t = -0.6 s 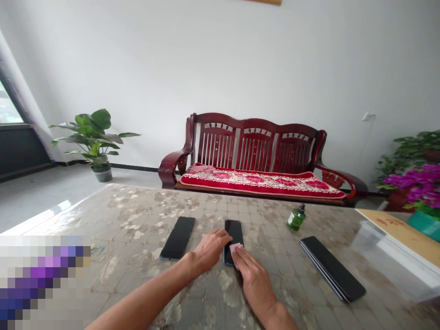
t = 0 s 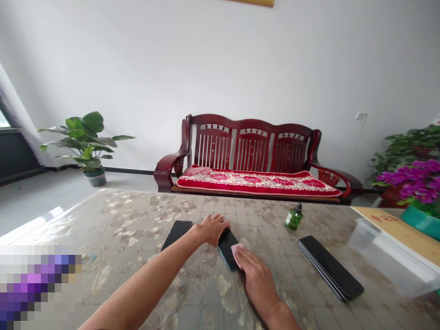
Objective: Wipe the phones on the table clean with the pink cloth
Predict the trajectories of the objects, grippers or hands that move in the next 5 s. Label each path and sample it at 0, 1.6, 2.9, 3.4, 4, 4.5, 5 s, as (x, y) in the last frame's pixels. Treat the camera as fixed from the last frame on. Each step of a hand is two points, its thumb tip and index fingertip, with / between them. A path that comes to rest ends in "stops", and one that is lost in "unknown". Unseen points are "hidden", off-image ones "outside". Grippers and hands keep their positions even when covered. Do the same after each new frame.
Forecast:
black phone with blue edges: (229, 247) hidden (332, 259) (330, 258) (328, 262) (323, 261) (323, 258)
right hand: (244, 263)/(231, 249) (250, 259)/(236, 244) (317, 233)/(315, 238) (316, 235)/(318, 242) (307, 244)/(315, 235) (307, 253)/(316, 232) (257, 252)/(255, 235)

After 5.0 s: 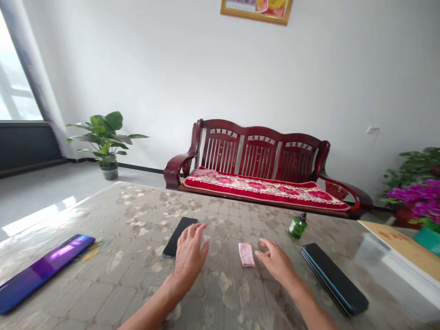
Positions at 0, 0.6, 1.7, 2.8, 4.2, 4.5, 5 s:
pink cloth: (246, 254) (246, 254) (247, 241) (235, 240) (233, 244) (232, 245) (231, 239)
black phone: (179, 237) (185, 233) (235, 259) (230, 253) stops
left hand: (203, 242)/(205, 227) (188, 241)/(185, 225) (227, 290)/(237, 267) (228, 280)/(233, 267) (223, 279)/(235, 270) (226, 281)/(236, 269) (230, 282)/(237, 271)
right hand: (259, 255)/(258, 238) (245, 252)/(246, 251) (250, 242)/(243, 236) (240, 253)/(230, 239) (239, 254)/(228, 241) (236, 253)/(227, 243) (235, 249)/(226, 239)

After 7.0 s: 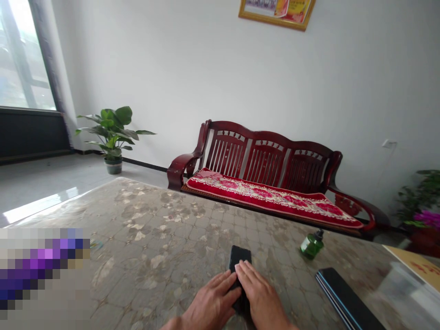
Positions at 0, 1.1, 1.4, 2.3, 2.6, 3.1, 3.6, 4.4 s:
pink cloth: (240, 267) (243, 259) (241, 250) (237, 262) (242, 265) (237, 269) (234, 278) (248, 261)
black phone: (239, 277) (239, 277) (239, 277) (239, 278) (239, 279) (234, 290) (234, 299) (231, 273)
left hand: (226, 309)/(244, 293) (226, 310)/(242, 295) (226, 312)/(243, 296) (230, 307)/(243, 294) (231, 311)/(240, 299) (224, 282)/(235, 279) (217, 287)/(242, 271) (226, 307)/(224, 268)
right hand: (252, 286)/(235, 265) (253, 276)/(239, 256) (251, 266)/(239, 248) (249, 278)/(233, 259) (251, 281)/(236, 262) (241, 285)/(228, 274) (241, 290)/(225, 284) (257, 276)/(243, 256)

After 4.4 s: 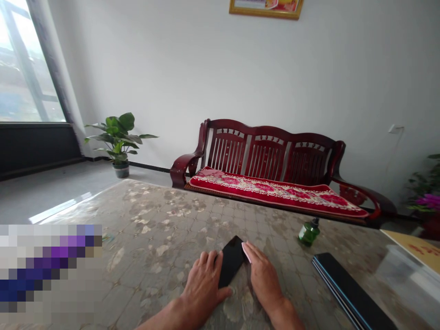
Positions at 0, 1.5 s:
pink cloth: (246, 249) (233, 257)
black phone: (230, 260) (235, 267)
left hand: (226, 289)/(224, 256) (229, 296)/(233, 287)
right hand: (255, 262)/(242, 245) (241, 271)/(227, 256)

